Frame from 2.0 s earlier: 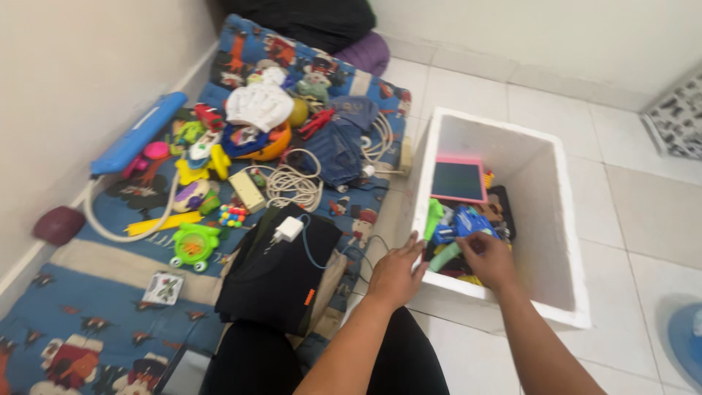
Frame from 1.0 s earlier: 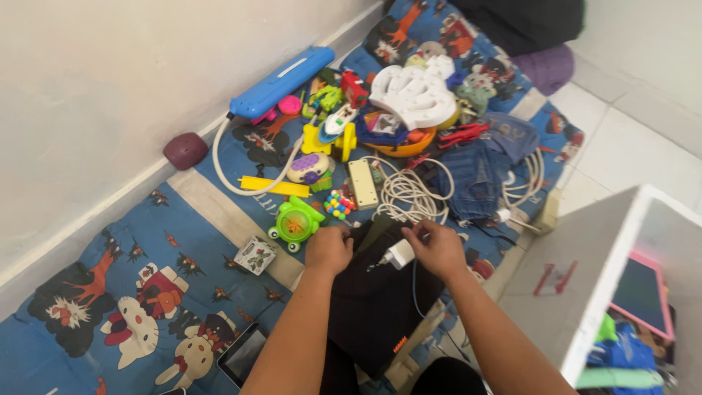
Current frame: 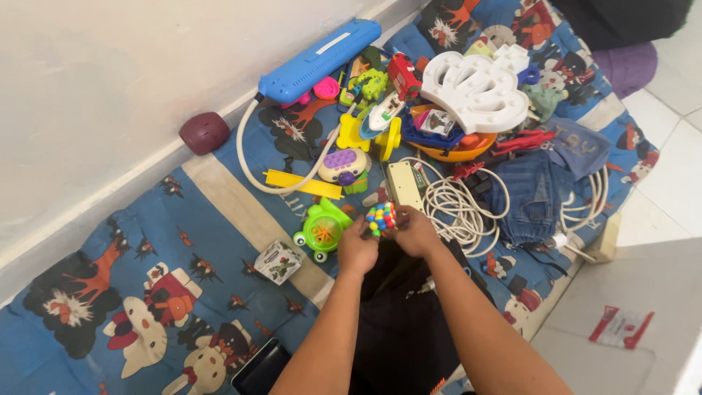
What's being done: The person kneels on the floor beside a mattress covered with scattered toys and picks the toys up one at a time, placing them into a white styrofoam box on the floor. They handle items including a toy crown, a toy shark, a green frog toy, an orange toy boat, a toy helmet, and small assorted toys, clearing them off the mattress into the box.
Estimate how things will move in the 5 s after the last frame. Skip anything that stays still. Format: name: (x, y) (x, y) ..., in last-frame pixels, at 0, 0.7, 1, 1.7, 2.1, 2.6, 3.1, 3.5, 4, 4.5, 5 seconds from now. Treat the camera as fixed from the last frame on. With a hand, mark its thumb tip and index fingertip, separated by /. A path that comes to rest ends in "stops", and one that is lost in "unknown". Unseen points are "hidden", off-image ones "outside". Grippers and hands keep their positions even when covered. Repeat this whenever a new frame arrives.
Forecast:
multicolored bead ball toy: (381, 218) (483, 270) (590, 311) outside outside outside outside stops
left hand: (376, 237)/(361, 215) (473, 287)/(472, 261) (587, 341)/(588, 304) outside outside outside outside outside outside outside (568, 362)/(558, 357)
right hand: (386, 234)/(396, 211) (480, 299)/(493, 261) (594, 354)/(606, 305) outside outside outside outside outside outside outside outside/(679, 339)

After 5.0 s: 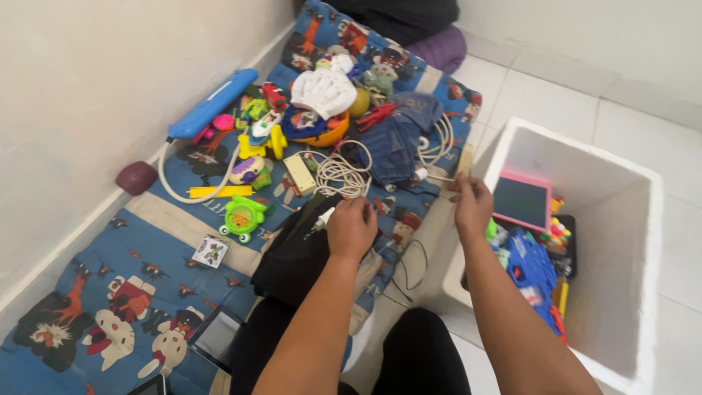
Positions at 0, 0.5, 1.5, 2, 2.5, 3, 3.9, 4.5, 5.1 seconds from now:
cream and purple pop-it toy: (248, 170) (248, 170) (247, 168) (251, 173) (262, 170) (308, 192) (457, 226) (486, 254) (502, 253)
left hand: (371, 205)/(368, 206) (304, 196)/(302, 197) (249, 172)/(224, 160) (246, 165)/(228, 158) (238, 145)/(237, 155) (297, 197)/(286, 181) (458, 241)/(434, 211) (503, 270)/(488, 232) (505, 271)/(518, 248)
right hand: (464, 176)/(458, 181) (348, 168)/(353, 172) (254, 158)/(262, 154) (249, 155)/(259, 155) (255, 158)/(256, 157) (308, 188)/(310, 185) (470, 229)/(472, 241) (512, 256)/(507, 268) (524, 248)/(507, 258)

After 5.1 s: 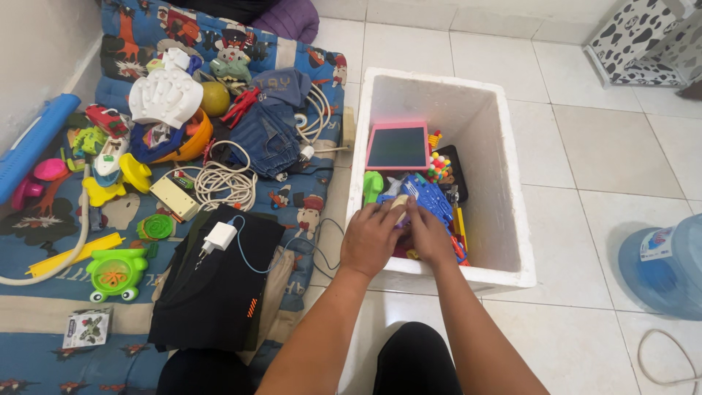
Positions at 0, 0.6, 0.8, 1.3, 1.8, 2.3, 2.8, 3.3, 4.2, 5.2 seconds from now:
cream and purple pop-it toy: (399, 210) (433, 189) (444, 173) (454, 146) (436, 147) stops
left hand: (399, 231)/(402, 206) (436, 207)/(421, 182) (450, 192)/(435, 164) (455, 168)/(450, 149) (454, 172)/(451, 153) (423, 182)/(415, 176) (375, 194)/(365, 190) (294, 208)/(289, 203) (209, 197)/(206, 197) (187, 165)/(159, 147)
right hand: (411, 201)/(403, 215) (465, 190)/(441, 186) (473, 172)/(453, 172) (475, 148)/(455, 150) (460, 149)/(445, 155) (448, 165)/(433, 173) (397, 174)/(379, 183) (351, 177)/(323, 191) (215, 179)/(217, 193) (178, 110)/(185, 112)

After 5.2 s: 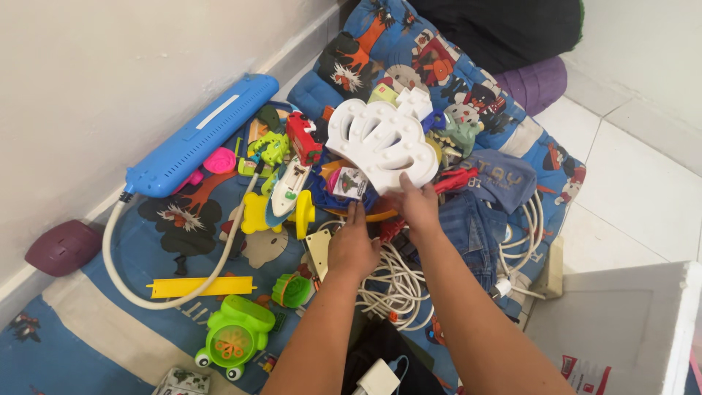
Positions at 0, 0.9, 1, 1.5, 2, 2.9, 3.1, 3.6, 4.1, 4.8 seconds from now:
white toy crown: (382, 143) (417, 204) (430, 217) (565, 321) outside outside outside outside outside (692, 394)
left hand: (377, 245)/(356, 203) (348, 216)/(346, 209) (351, 218)/(348, 214) (515, 336)/(470, 287) outside outside outside outside outside outside
right hand: (404, 174)/(404, 174) (466, 269)/(459, 256) (485, 290)/(476, 278) outside outside outside outside outside outside outside

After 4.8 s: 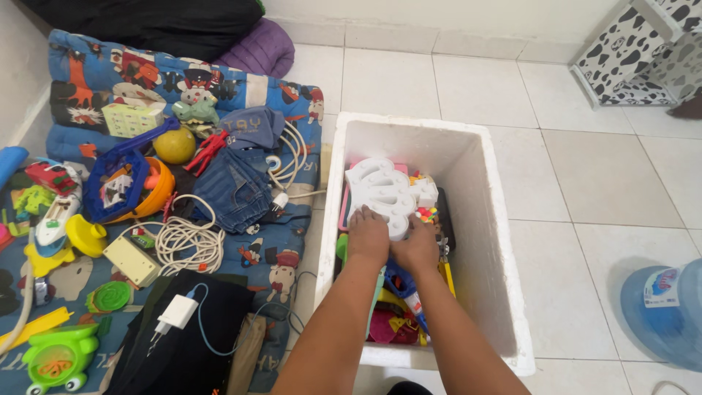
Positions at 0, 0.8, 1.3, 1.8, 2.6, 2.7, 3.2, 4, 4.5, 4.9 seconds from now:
white toy crown: (386, 194) (384, 202) (378, 206) stops
blue and white toy shark: (56, 223) (56, 223) (56, 223) (56, 223) (56, 223) (56, 223) (56, 223) (55, 235) (60, 215) (93, 222)
yellow plastic toy stand: (67, 245) (67, 245) (67, 245) (67, 245) (67, 245) (67, 245) (67, 245) (55, 269) (86, 254) (83, 272)
left hand: (381, 233)/(371, 209) (368, 250)/(370, 233) (346, 262)/(343, 250) (291, 277)/(289, 263) (128, 309)/(124, 303) (120, 311)/(114, 306) (56, 298)/(43, 287) (44, 295)/(23, 276) (50, 304)/(30, 286) (49, 295)/(27, 285)
right hand: (385, 241)/(412, 215) (390, 247)/(412, 227) (365, 252)/(387, 232) (317, 258)/(338, 236) (159, 294)/(173, 271) (142, 296)/(154, 273) (52, 271)/(63, 240) (18, 281)/(20, 232) (21, 237)/(43, 226) (85, 216)/(67, 230)

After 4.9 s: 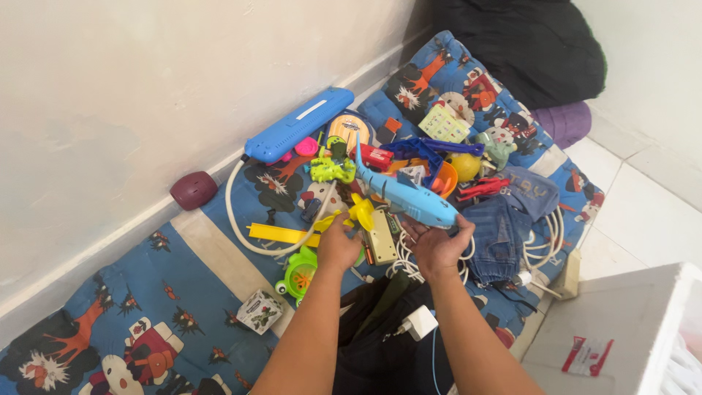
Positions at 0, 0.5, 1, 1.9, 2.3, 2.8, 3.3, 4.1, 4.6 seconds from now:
blue and white toy shark: (408, 199) (441, 239) (513, 287) outside outside outside outside outside outside
left hand: (360, 235)/(347, 214) (358, 209)/(363, 214) (451, 251)/(442, 250) outside/(665, 388) outside outside outside outside outside
right hand: (460, 215)/(418, 204) (522, 263)/(469, 245) (631, 363)/(547, 324) outside outside outside outside outside outside

